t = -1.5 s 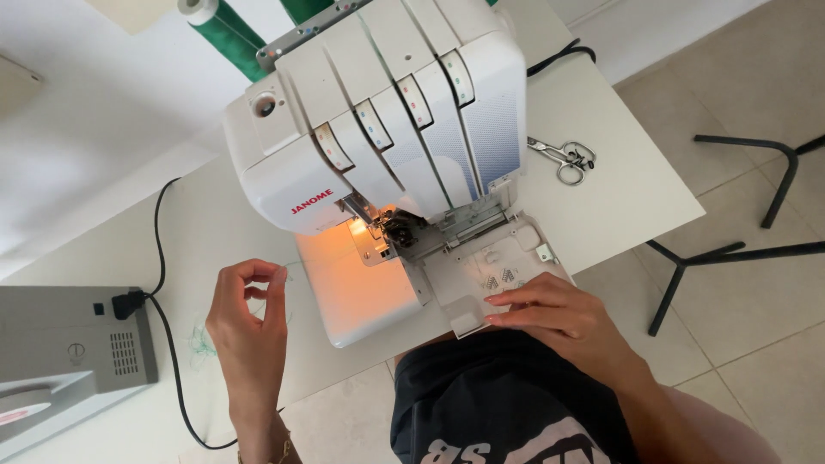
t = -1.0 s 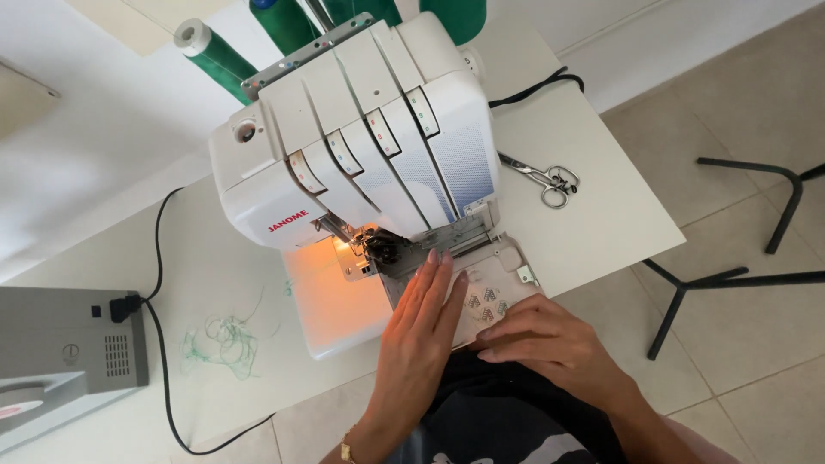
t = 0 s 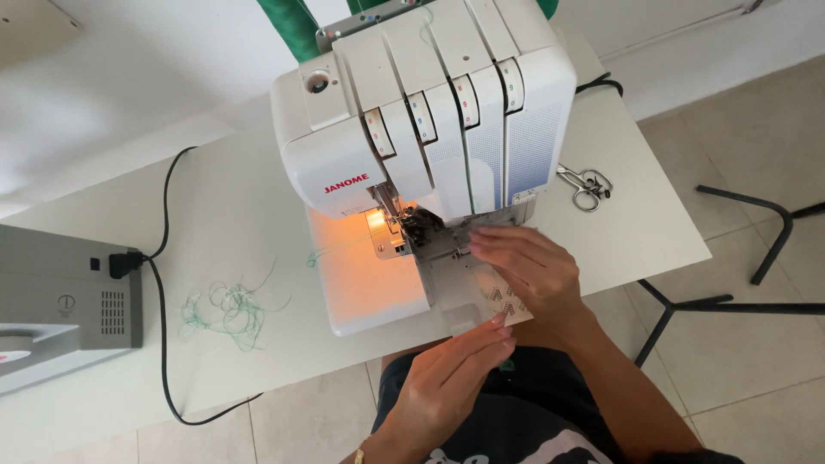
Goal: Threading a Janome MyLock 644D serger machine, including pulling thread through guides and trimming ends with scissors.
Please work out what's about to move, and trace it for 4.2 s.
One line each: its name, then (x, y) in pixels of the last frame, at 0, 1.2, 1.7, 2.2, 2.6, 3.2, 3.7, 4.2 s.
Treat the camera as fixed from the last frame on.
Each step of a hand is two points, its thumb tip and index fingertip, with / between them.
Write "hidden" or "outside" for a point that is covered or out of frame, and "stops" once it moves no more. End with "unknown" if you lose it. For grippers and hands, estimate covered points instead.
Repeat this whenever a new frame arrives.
long green thread: (483, 290) (482, 250) (489, 287) (497, 310) (514, 371) (501, 316) hidden hidden
left hand: (502, 357)/(509, 344) (476, 284)/(499, 268) (509, 338)/(522, 326) (515, 370)/(527, 355) (493, 312)/(514, 280) (525, 376)/(526, 347) (498, 317)/(511, 281) (501, 314)/(512, 291)
right hand: (480, 252)/(472, 249) (511, 301)/(507, 294) (501, 279)/(481, 271) (501, 300)/(497, 293) (533, 372)/(526, 375) (491, 300)/(479, 288) (520, 347)/(512, 337) (536, 392)/(530, 373)

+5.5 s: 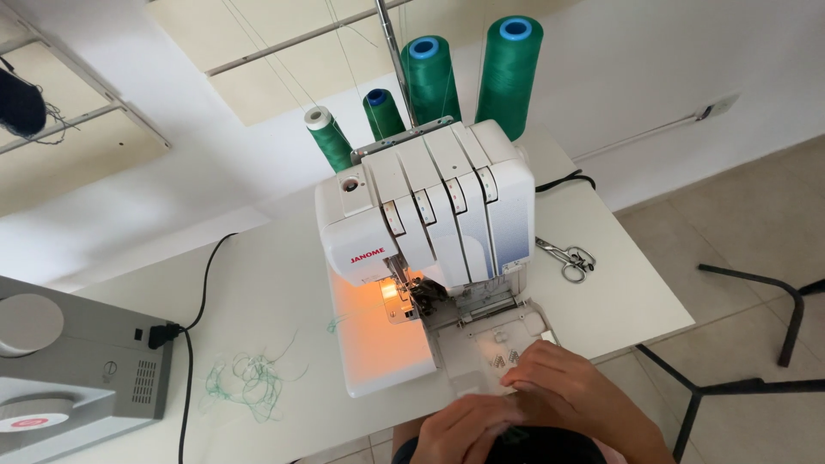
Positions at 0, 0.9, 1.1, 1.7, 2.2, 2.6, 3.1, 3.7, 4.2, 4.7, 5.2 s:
long green thread: hidden (524, 429) (526, 430) (541, 429) (526, 438) (519, 434) (522, 420) (507, 364) (510, 346) (513, 356) (524, 357)
short green thread tail: (333, 324) (333, 324) (333, 324) (333, 324) (333, 324) (369, 314) (327, 328) (336, 315) (300, 301) (333, 300) (367, 293)
left hand: (504, 418)/(524, 419) (500, 392)/(512, 382) (510, 400)/(520, 384) (524, 428)/(526, 412) (376, 389)/(382, 390) (363, 318)/(355, 317) (295, 334)/(299, 336) (298, 285)/(304, 286) (251, 270)/(253, 271) (348, 294)/(340, 288) (361, 294)/(361, 297)
right hand: (515, 389)/(510, 389) (531, 453)/(525, 454) (530, 459)/(523, 454) (529, 364)/(499, 340) (527, 347)/(525, 373) (525, 349)/(520, 374) (528, 344)/(512, 363) (533, 347)/(516, 353) (516, 338)/(522, 299) (531, 355)/(516, 361) (552, 366)/(544, 382)

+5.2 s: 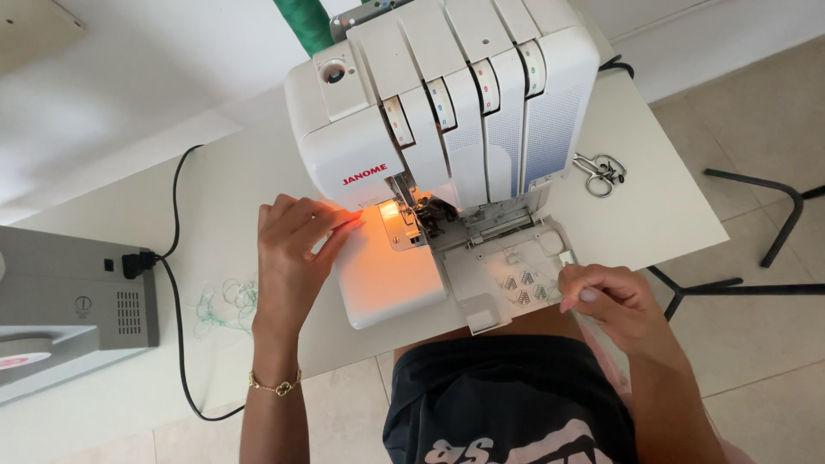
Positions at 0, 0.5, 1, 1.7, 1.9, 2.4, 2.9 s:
long green thread: (541, 281) (524, 287) (519, 284) (540, 296) (551, 295) (578, 281) (611, 248)
short green thread tail: (362, 214) (343, 213) (309, 214) (329, 223) (320, 227) (296, 244) (292, 245)
left hand: (355, 216)/(355, 220) (331, 210)/(334, 216) (287, 209)/(291, 218) (309, 227)/(313, 231) (297, 231)/(302, 237) (261, 250)/(269, 258) (256, 252)/(261, 262)
right hand: (572, 290)/(562, 307) (554, 290)/(540, 301) (531, 293)/(515, 291) (577, 329)/(562, 339) (613, 345)/(609, 360) (645, 289)/(650, 312) (652, 266)/(634, 276)

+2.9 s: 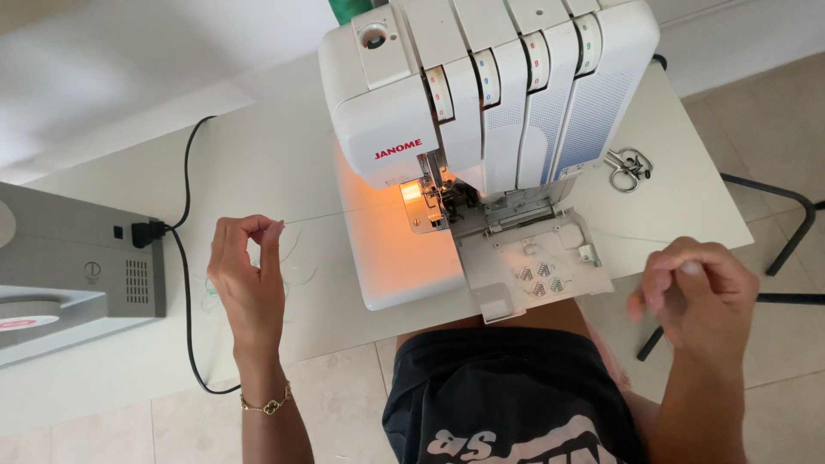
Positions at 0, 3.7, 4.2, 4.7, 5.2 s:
long green thread: (634, 240) hidden hidden hidden (566, 381)
short green thread tail: (304, 222) (326, 251) stops
left hand: (271, 225)/(275, 236) (77, 285)/(57, 296) (497, 330)/(505, 292) (564, 341)/(567, 356) outside

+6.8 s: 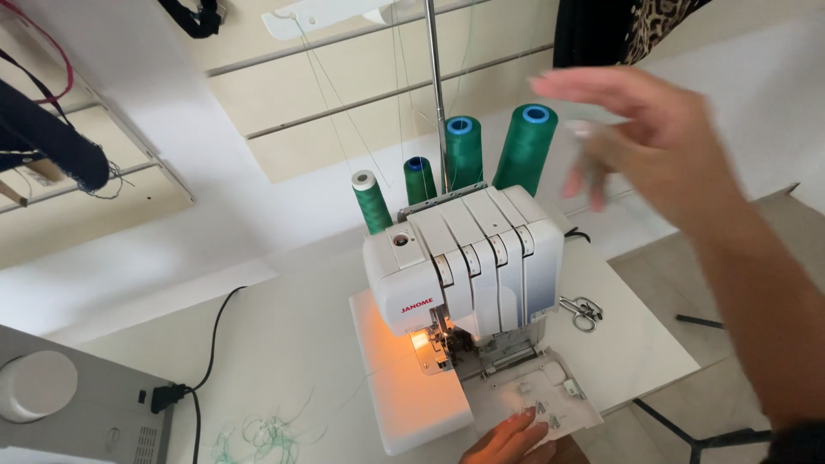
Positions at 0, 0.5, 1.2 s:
long green thread: (590, 174) (546, 118) (622, 107)
left hand: (547, 459)/(548, 428) outside/(465, 435) (536, 30)/(526, 90)
right hand: (580, 127)/(548, 86) (538, 72)/(501, 85) (602, 67)/(591, 104)

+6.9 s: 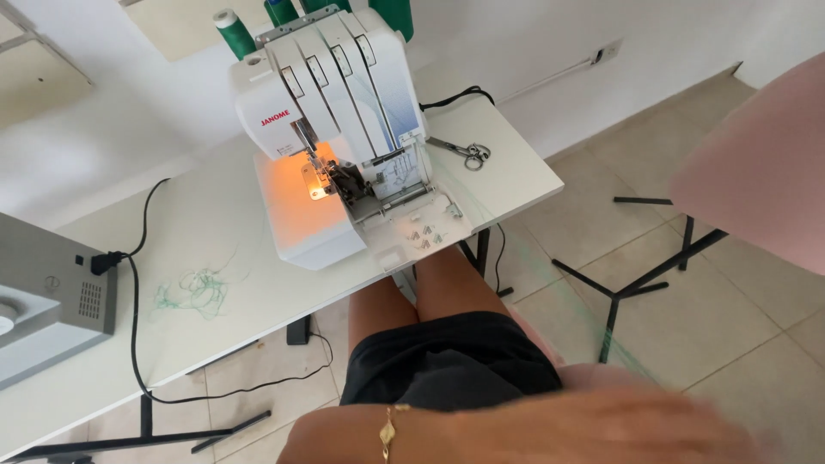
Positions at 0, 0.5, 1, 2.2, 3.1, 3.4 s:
long green thread: (586, 320) (540, 335) (491, 351) (464, 383) (424, 243) (414, 218)
left hand: outside (534, 308)/(547, 301) outside/(670, 463) (511, 300)/(557, 285) (403, 256)/(421, 226) (512, 343)/(545, 306)

